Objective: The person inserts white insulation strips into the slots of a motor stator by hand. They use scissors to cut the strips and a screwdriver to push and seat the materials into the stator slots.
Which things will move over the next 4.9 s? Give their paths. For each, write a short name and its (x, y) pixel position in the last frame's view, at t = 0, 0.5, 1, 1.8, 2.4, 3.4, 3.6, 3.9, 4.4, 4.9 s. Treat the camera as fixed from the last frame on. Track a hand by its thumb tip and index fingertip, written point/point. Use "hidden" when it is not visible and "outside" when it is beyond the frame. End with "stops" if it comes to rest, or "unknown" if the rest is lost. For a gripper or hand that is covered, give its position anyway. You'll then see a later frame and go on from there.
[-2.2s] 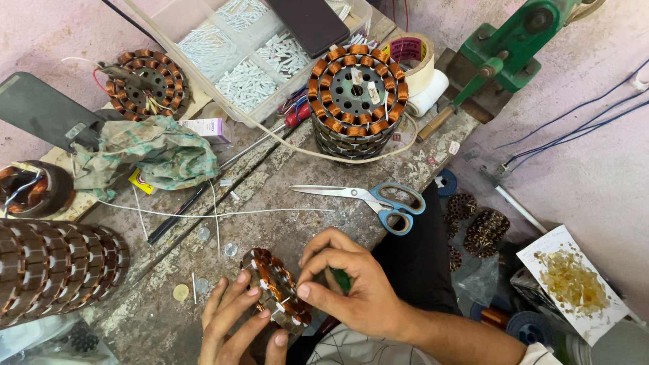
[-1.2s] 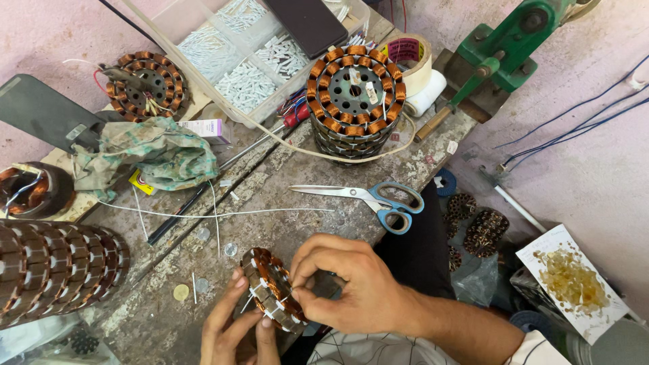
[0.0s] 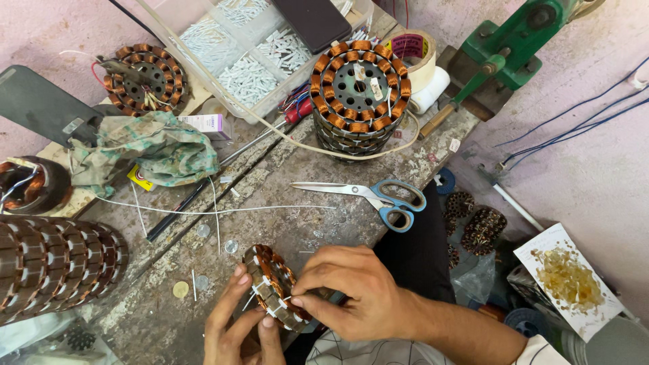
copper-wound motor stator: (277, 288) (278, 287) (280, 288) (279, 287) (279, 287) (273, 288) (263, 282) (280, 277) (278, 283) (277, 288)
left hand: (268, 306)/(268, 310) (268, 309)/(261, 305) (267, 311)/(261, 305) (269, 308)/(261, 305) (270, 307)/(264, 304) (270, 293)/(268, 292) (274, 284)/(272, 284) (277, 293)/(272, 294) (280, 302)/(265, 305) (263, 324)/(252, 333)
right hand: (297, 301)/(299, 291) (310, 297)/(306, 286) (310, 301)/(303, 281) (297, 297)/(299, 293) (297, 298)/(295, 288) (300, 298)/(297, 288) (293, 300)/(295, 296) (299, 294)/(295, 283) (298, 297)/(294, 284) (299, 344)/(270, 294)

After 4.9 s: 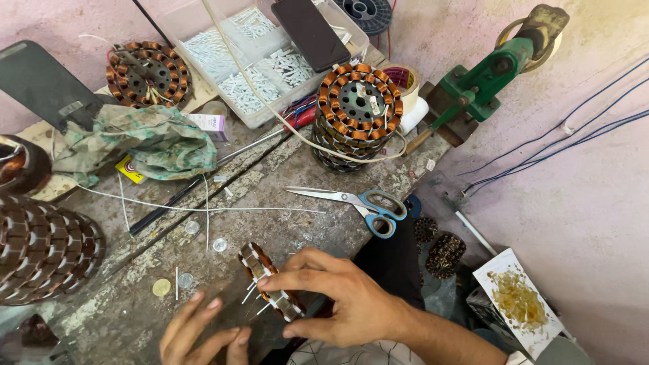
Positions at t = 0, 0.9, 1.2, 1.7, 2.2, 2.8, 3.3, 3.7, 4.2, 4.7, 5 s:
copper-wound motor stator: (271, 282) (269, 281) (268, 281) (267, 280) (270, 279) (300, 257) (293, 257) (288, 255) (284, 250) (282, 255) (288, 248)
left hand: (242, 331)/(230, 341) (250, 319)/(243, 311) (248, 311)/(242, 306) (247, 322)/(235, 315) (251, 310)/(240, 304) (283, 298)/(272, 253) (290, 291)/(292, 254) (293, 284)/(276, 258) (289, 273)/(293, 245) (291, 266)/(288, 258) (285, 265)/(282, 259)
right hand: (290, 338)/(266, 285) (288, 335)/(265, 279) (288, 335)/(265, 279) (290, 331)/(268, 274) (298, 320)/(278, 275) (301, 298)/(332, 275) (317, 210)/(301, 186) (309, 331)/(287, 328) (306, 273)/(287, 258) (298, 250)/(288, 231) (306, 277)/(302, 257)

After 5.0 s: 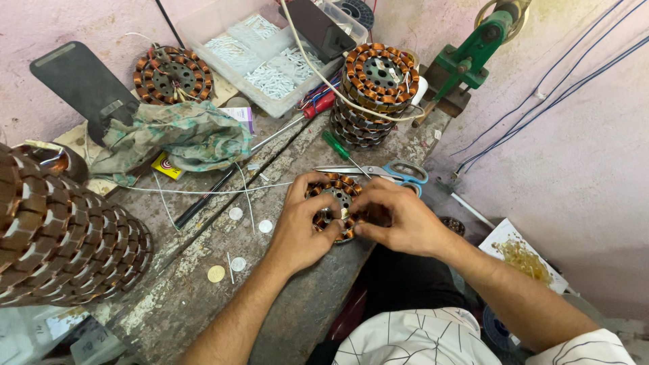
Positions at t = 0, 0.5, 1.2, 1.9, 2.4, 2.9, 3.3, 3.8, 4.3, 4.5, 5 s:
left hand: (336, 226)/(334, 219) (338, 226)/(337, 217) (333, 221)/(330, 215) (334, 214)/(330, 210) (330, 207)/(328, 202) (339, 215)/(334, 200) (341, 226)/(342, 209) (341, 231)/(338, 215) (341, 228)/(345, 216) (348, 228)/(349, 218) (342, 228)/(347, 221)
right hand: (359, 230)/(352, 212) (352, 218)/(350, 209) (358, 215)/(356, 210) (356, 221)/(357, 211) (362, 224)/(367, 217) (359, 224)/(361, 213) (370, 261)/(359, 250) (358, 230)/(358, 218) (360, 230)/(353, 217) (369, 227)/(360, 212) (387, 214)/(380, 199)

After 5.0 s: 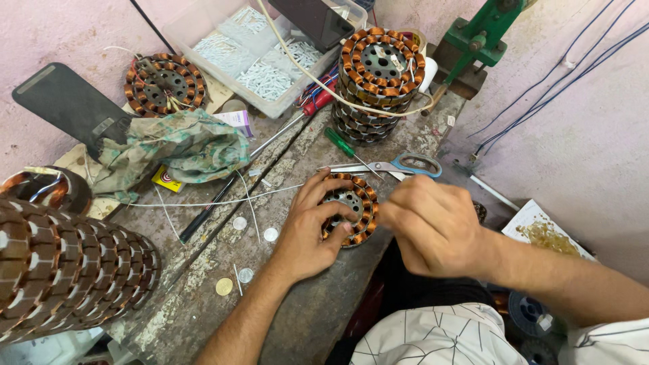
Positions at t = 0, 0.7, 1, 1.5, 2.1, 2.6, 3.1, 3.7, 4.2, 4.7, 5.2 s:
left hand: (347, 228)/(351, 221) (353, 230)/(349, 224) (356, 232)/(351, 225) (351, 234)/(351, 225) (379, 245)/(331, 159) (326, 234)/(323, 174) (375, 254)/(310, 170) (351, 259)/(341, 223) (344, 240)/(343, 236) (350, 242)/(352, 234) (339, 247)/(351, 233)
right hand: (392, 218)/(382, 204) (377, 241)/(366, 227) (372, 239)/(369, 231) (376, 243)/(362, 230) (394, 205)/(402, 186) (347, 280)/(354, 246) (375, 268)/(380, 257) (364, 247)/(357, 219) (360, 245)/(362, 238) (376, 242)/(358, 222) (373, 274)/(352, 250)

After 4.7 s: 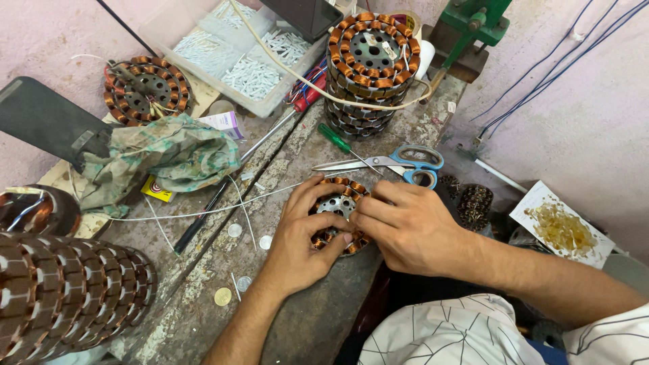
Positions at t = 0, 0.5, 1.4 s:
right hand: (374, 238)/(353, 219) (372, 272)/(349, 248) (367, 247)/(355, 234)

